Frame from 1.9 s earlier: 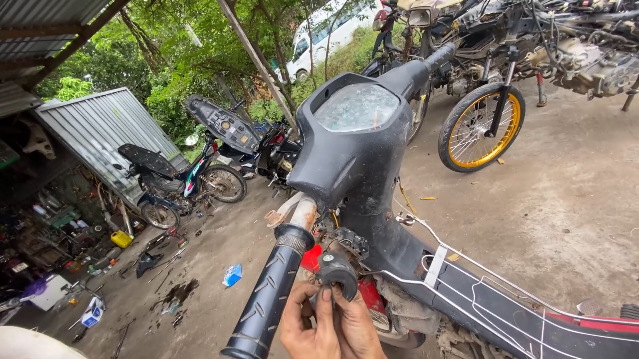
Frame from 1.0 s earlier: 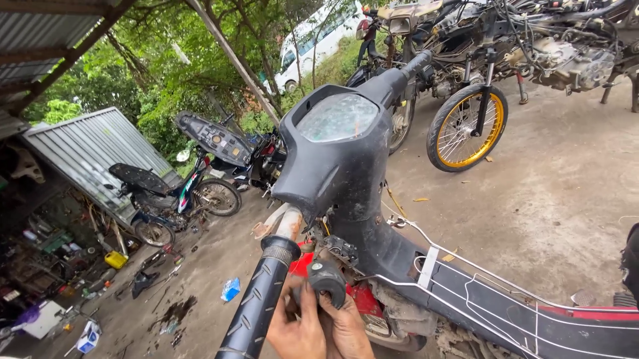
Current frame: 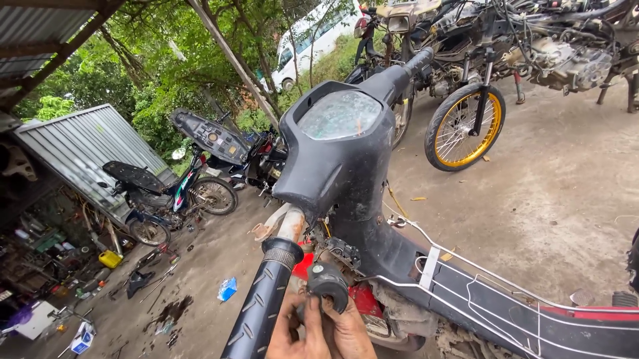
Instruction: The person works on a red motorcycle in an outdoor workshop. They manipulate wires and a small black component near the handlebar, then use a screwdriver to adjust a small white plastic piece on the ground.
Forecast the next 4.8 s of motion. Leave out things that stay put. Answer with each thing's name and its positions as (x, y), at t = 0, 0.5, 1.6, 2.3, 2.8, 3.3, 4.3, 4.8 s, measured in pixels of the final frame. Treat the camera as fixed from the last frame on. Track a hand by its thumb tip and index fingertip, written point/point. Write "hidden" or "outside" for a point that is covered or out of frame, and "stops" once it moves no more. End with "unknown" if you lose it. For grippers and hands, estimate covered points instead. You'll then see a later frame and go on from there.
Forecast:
black handlebar switch housing: (327, 283) (324, 281) (324, 283) (320, 277) (320, 279) (322, 279) (347, 274) (373, 237)
small black square switch cap: hidden hidden hidden hidden hidden hidden (251, 325) (302, 319)
left hand: (312, 297)/(304, 300) (314, 296)/(308, 298) (310, 296)/(306, 297) (311, 293)/(295, 286) (306, 289)/(288, 284) (307, 282)/(300, 276) (249, 320)/(250, 315) (305, 317)/(303, 308)
right hand: (321, 298)/(316, 280) (318, 295)/(312, 282) (317, 297)/(309, 288) (317, 298)/(309, 293) (314, 294)/(308, 295) (317, 293)/(306, 279) (339, 294)/(327, 272) (372, 253)/(374, 239)

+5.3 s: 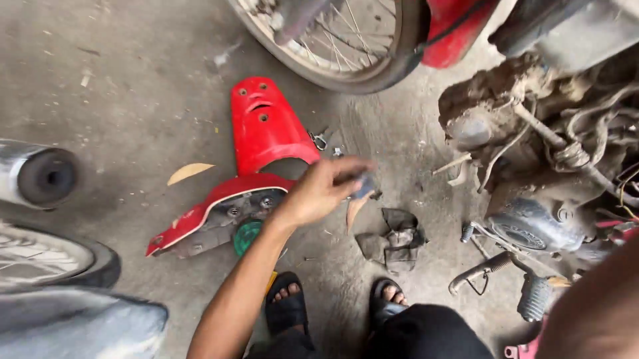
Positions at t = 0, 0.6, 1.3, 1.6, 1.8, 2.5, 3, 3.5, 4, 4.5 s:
small black square switch cap: (363, 185) (332, 247) (318, 237) (339, 252) (343, 246) (357, 255) (357, 257) hidden hidden hidden
small white plastic piece: hidden (338, 158) (340, 158) (345, 162) (364, 196) (393, 247) (393, 248) (395, 259) stops
left hand: (360, 185)/(376, 166) (332, 243)/(334, 232) (315, 235)/(312, 249) (339, 248)/(346, 240) (346, 235)/(349, 237) (387, 248)/(388, 246) (388, 250)/(385, 245) (388, 257)/(376, 261) (385, 263)/(374, 265) (388, 261)/(392, 258)
right hand: outside/(624, 87) (362, 210)/(359, 205) (337, 164)/(339, 156) (344, 173)/(347, 162) (367, 213)/(385, 187) (400, 267)/(415, 234) (396, 262)/(406, 233) (403, 278)/(400, 258) (404, 276)/(403, 259) (399, 276)/(405, 250)

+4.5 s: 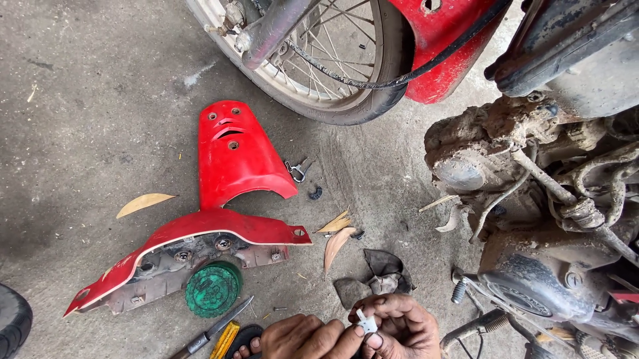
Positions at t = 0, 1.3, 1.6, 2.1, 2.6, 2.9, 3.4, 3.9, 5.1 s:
small black square switch cap: hidden hidden (321, 338) (322, 332) (321, 333) (321, 332) hidden hidden (293, 293)
small white plastic piece: (366, 323) (364, 316) (362, 316) (351, 316) (351, 318) (351, 318) (351, 310) (359, 320) (338, 290)
left hand: (356, 330)/(361, 325) (357, 320)/(362, 314) (359, 313)/(354, 308) (343, 314)/(353, 308) (350, 316)/(353, 309) (347, 315)/(352, 311) (343, 311)/(348, 298) (353, 322)/(352, 315) outside/(210, 333)
right hand: (372, 342)/(380, 308) (371, 327)/(369, 309) (371, 327)/(371, 302) (362, 328)/(362, 314) (364, 328)/(362, 315) (361, 329)/(359, 317) (360, 330)/(358, 308) (370, 340)/(392, 298) (347, 298)/(343, 279)

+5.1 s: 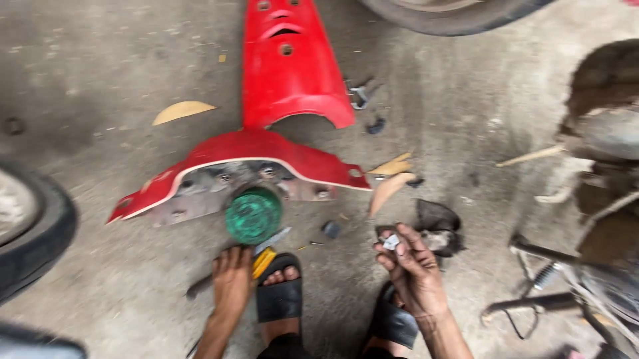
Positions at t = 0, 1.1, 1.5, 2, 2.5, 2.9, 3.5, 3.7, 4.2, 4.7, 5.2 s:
small white plastic piece: (391, 241) (457, 273) (455, 268) (453, 256) (457, 282) (453, 281) (454, 270) (455, 270) (451, 264) (458, 272) (465, 270)
knife with dark brown handle: (238, 262) (396, 318) (397, 314) (361, 294) (310, 285) (314, 297) (330, 315) (321, 293) (324, 299) (314, 283) (332, 310)
left hand: (255, 280)/(250, 249) (407, 318)/(432, 288) (410, 311)/(434, 283) (395, 281)/(416, 250) (450, 326)/(454, 271) outside/(452, 270) (455, 303)/(450, 263) (432, 295)/(447, 264) (435, 284)/(442, 260) (421, 294)/(445, 263) (436, 290)/(456, 262)
right hand: (399, 250)/(398, 229) (468, 287)/(467, 267) (462, 281)/(464, 264) (457, 279)/(458, 244) (473, 298)/(454, 267) (467, 295)/(452, 265) (458, 285)/(456, 261) (459, 283)/(455, 261) (455, 278)/(449, 256) (462, 286)/(466, 263) (469, 284)/(467, 266)

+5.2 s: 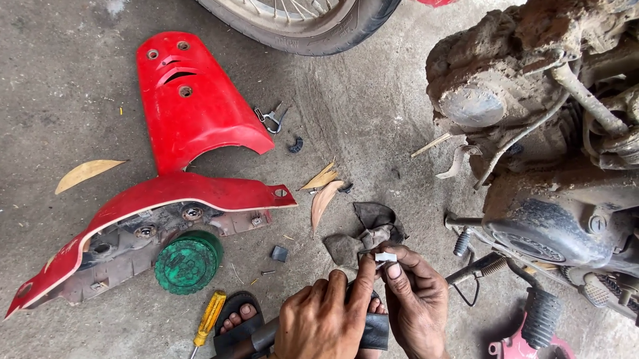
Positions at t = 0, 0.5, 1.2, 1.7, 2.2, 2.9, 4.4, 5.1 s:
small white plastic piece: (385, 257) (387, 255) (390, 254) (387, 252) (372, 259) stops
knife with dark brown handle: (264, 337) (277, 337) (278, 328) (268, 310) (245, 271) (243, 307) (246, 277) (245, 287)
left hand: (357, 284)/(367, 252) (373, 290)/(368, 247) (372, 279)/(374, 250) (363, 280)/(371, 248) (334, 279)/(352, 257) (335, 291)/(350, 267) (351, 274)/(357, 254) (337, 277)/(352, 257)
right hand: (391, 269)/(387, 253) (393, 266)/(392, 255) (393, 265)/(397, 256) (393, 261)/(390, 250) (377, 269)/(374, 256) (376, 269)/(370, 256) (383, 270)/(378, 257) (378, 270)/(372, 260)

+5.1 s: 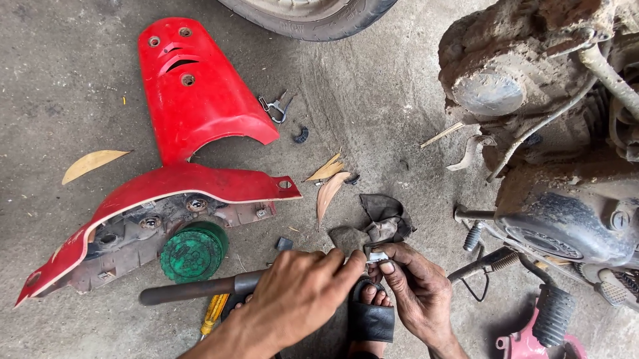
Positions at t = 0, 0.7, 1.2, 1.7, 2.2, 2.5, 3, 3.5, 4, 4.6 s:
knife with dark brown handle: (249, 282) (245, 290) (256, 292) (249, 285) (259, 303) (257, 303) (256, 306) (261, 311) (268, 303) (270, 294)
left hand: (341, 273)/(358, 252) (353, 277)/(351, 273) (357, 275)/(350, 285) (337, 277)/(357, 247) (351, 264)/(361, 249) (354, 266)/(363, 248) (361, 261)/(356, 261) (367, 263)/(357, 267) (370, 264)/(358, 272) (371, 277)/(361, 252)
right hand: (384, 266)/(378, 256) (386, 270)/(375, 247) (383, 269)/(366, 252) (380, 260)/(370, 243) (383, 255)/(371, 240) (384, 257)/(374, 233) (383, 261)/(371, 234) (388, 261)/(381, 245) stops

